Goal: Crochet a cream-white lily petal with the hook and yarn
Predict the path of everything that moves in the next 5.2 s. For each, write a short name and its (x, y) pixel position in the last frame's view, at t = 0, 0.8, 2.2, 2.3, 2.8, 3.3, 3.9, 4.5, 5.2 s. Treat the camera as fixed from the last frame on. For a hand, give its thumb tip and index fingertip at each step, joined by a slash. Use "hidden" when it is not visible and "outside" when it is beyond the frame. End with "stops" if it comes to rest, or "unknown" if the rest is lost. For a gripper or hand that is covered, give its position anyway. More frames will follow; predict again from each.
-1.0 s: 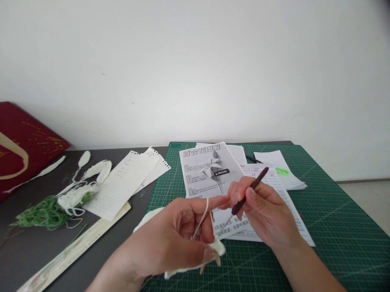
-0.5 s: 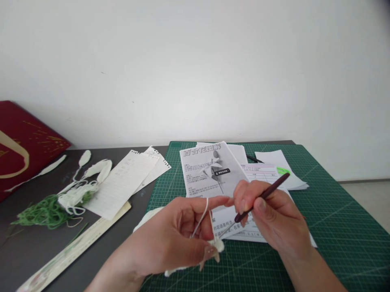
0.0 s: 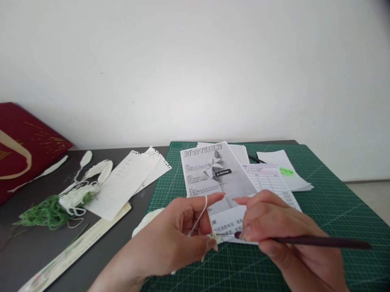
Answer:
dark maroon crochet hook: (286, 240) (216, 225) (277, 239) (278, 223) (248, 189) (240, 191) (247, 252) (251, 209) (259, 206)
cream-white crochet petal with working yarn: (214, 241) (206, 204) (209, 205) (209, 213) (211, 212) (208, 200) (209, 202) (205, 210) (202, 229)
left hand: (220, 246)/(231, 201) (205, 203)/(203, 172) (215, 205)/(193, 160) (216, 215)/(200, 164) (217, 213)/(202, 163) (207, 201)/(199, 162) (214, 197)/(193, 162) (210, 219)/(207, 164) (204, 242)/(216, 180)
right hand: (262, 250)/(247, 251) (221, 244)/(211, 239) (249, 226)/(236, 223) (257, 225)/(245, 222) (244, 183)/(234, 189) (237, 185)/(228, 187) (228, 224)/(214, 210) (240, 212)/(235, 205) (257, 210)/(249, 208)

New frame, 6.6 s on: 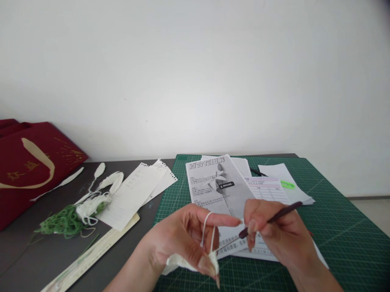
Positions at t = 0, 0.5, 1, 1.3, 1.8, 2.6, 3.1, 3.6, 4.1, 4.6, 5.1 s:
dark maroon crochet hook: (261, 223) (243, 209) (237, 211) (240, 211) (245, 209) (246, 211) (248, 214) (249, 216) (246, 220) (246, 225) (249, 222)
cream-white crochet petal with working yarn: (213, 261) (217, 233) (219, 220) (220, 218) (224, 218) (227, 222) (224, 224) (223, 220) (221, 226) (220, 230) (222, 224)
left hand: (215, 275)/(235, 224) (225, 240)/(226, 195) (228, 222)/(220, 182) (229, 222)/(218, 183) (227, 220)/(221, 184) (227, 224)/(223, 182) (222, 224)/(222, 185) (227, 222)/(219, 183) (226, 226)/(215, 184) (226, 230)/(217, 187) (226, 225)/(215, 181)
right hand: (264, 228)/(257, 229) (243, 204)/(237, 205) (224, 214)/(224, 210) (223, 215)/(226, 208) (229, 213)/(233, 207) (230, 215)/(235, 210) (230, 216)/(235, 212) (229, 218)/(234, 213) (224, 223)/(229, 222) (224, 230)/(229, 226) (228, 224)/(232, 223)

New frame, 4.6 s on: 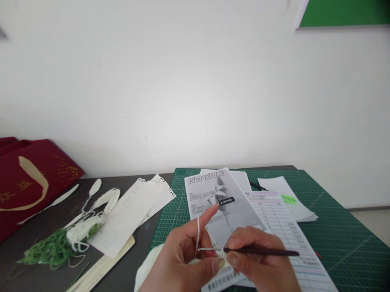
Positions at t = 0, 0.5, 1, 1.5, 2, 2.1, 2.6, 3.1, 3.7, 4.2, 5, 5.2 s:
dark maroon crochet hook: (250, 251) (253, 248) (243, 231) (238, 229) (239, 226) (241, 223) (239, 221) (241, 223) (239, 229) (242, 228) (258, 233) (263, 239)
cream-white crochet petal with working yarn: (223, 257) (224, 250) (226, 251) (213, 246) (215, 240) (216, 236) (215, 232) (214, 231) (214, 236) (218, 260) (223, 273) (223, 272)
left hand: (229, 258)/(218, 207) (229, 252)/(215, 200) (228, 253)/(218, 203) (216, 244)/(207, 203) (218, 240)/(212, 198) (220, 236)/(214, 194) (217, 234)/(211, 195) (216, 230)/(213, 200) (216, 237)/(212, 199) (221, 268)/(220, 215) (226, 278)/(230, 228) (226, 276)/(230, 227)
right hand: (227, 257)/(233, 253) (231, 250)/(235, 249) (239, 226)/(234, 230) (231, 232)/(230, 227) (232, 226)/(231, 222) (234, 222)/(232, 218) (236, 219)/(230, 215) (233, 222)/(230, 217) (233, 231)/(231, 227) (242, 222)/(235, 228) (255, 231)/(248, 241) (258, 241)/(249, 249)

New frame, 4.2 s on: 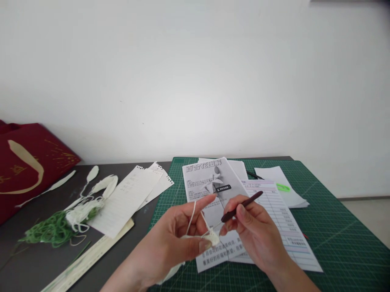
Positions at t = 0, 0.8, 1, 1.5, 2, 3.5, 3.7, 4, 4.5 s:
dark maroon crochet hook: (236, 210) (252, 214) (257, 219) (226, 241) (218, 240) (223, 233) (222, 233) (253, 254) (268, 220)
cream-white crochet petal with working yarn: (212, 238) (217, 249) (217, 249) (211, 232) (207, 223) (212, 219) (211, 214) (210, 212) (217, 236)
left hand: (214, 244)/(216, 199) (220, 253)/(225, 211) (220, 252)/(225, 210) (213, 231)/(216, 201) (206, 221)/(206, 194) (212, 218)/(206, 182) (210, 212)/(195, 177) (211, 212)/(202, 180) (219, 238)/(219, 197)
right hand: (236, 205)/(229, 210) (249, 213)/(242, 221) (252, 221)/(242, 228) (233, 255)/(220, 258) (218, 257)/(214, 259) (231, 254)/(216, 247) (231, 254)/(215, 245) (240, 239)/(227, 236) (257, 222)/(248, 222)

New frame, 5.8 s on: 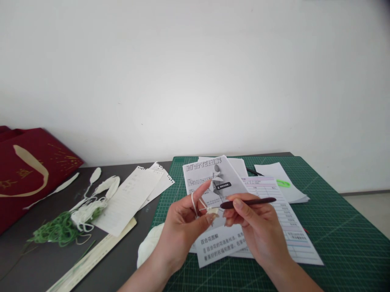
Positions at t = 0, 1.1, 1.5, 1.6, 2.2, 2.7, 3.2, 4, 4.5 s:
dark maroon crochet hook: (241, 204) (248, 214) (251, 215) (251, 215) (241, 205) (240, 255) (243, 220) (251, 212) (237, 203)
cream-white crochet petal with working yarn: (213, 212) (203, 225) (203, 237) (203, 241) (211, 216) (210, 213) (208, 220) (202, 240) (211, 219)
left hand: (217, 213)/(209, 184) (206, 233)/(211, 196) (203, 247)/(216, 208) (206, 250)/(217, 212) (211, 220)/(218, 196) (216, 214)/(208, 182) (209, 231)/(214, 189) (203, 251)/(215, 212) (217, 226)/(218, 197)
right hand: (234, 204)/(229, 200) (243, 217)/(238, 210) (247, 220)/(243, 217) (247, 216)/(242, 214) (234, 204)/(229, 200) (229, 237)/(215, 224) (235, 224)/(232, 220) (249, 213)/(243, 211) (233, 202)/(229, 199)

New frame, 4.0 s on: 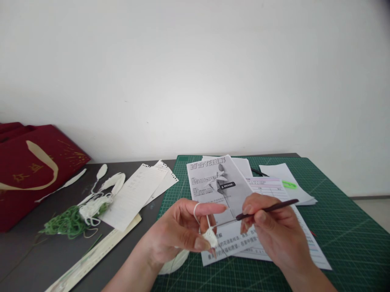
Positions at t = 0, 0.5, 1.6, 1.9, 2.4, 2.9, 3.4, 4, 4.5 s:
dark maroon crochet hook: (259, 212) (244, 202) (245, 213) (245, 211) (242, 202) (243, 201) (249, 253) (245, 208) (255, 214)
cream-white crochet petal with working yarn: (210, 238) (217, 218) (223, 218) (223, 215) (222, 217) (221, 215) (219, 212) (221, 236) (220, 252)
left hand: (211, 249)/(222, 210) (223, 225)/(224, 196) (224, 221)/(222, 190) (224, 216)/(222, 187) (220, 221)/(222, 191) (218, 220)/(219, 189) (219, 212)/(218, 187) (222, 241)/(227, 205) (222, 256)/(232, 216)
right hand: (257, 213)/(251, 210) (240, 201)/(235, 199) (228, 217)/(235, 209) (227, 213)/(233, 206) (241, 197)/(237, 197) (239, 198)/(235, 196) (235, 232)/(226, 223) (245, 202)/(238, 209) (254, 210)/(246, 219)

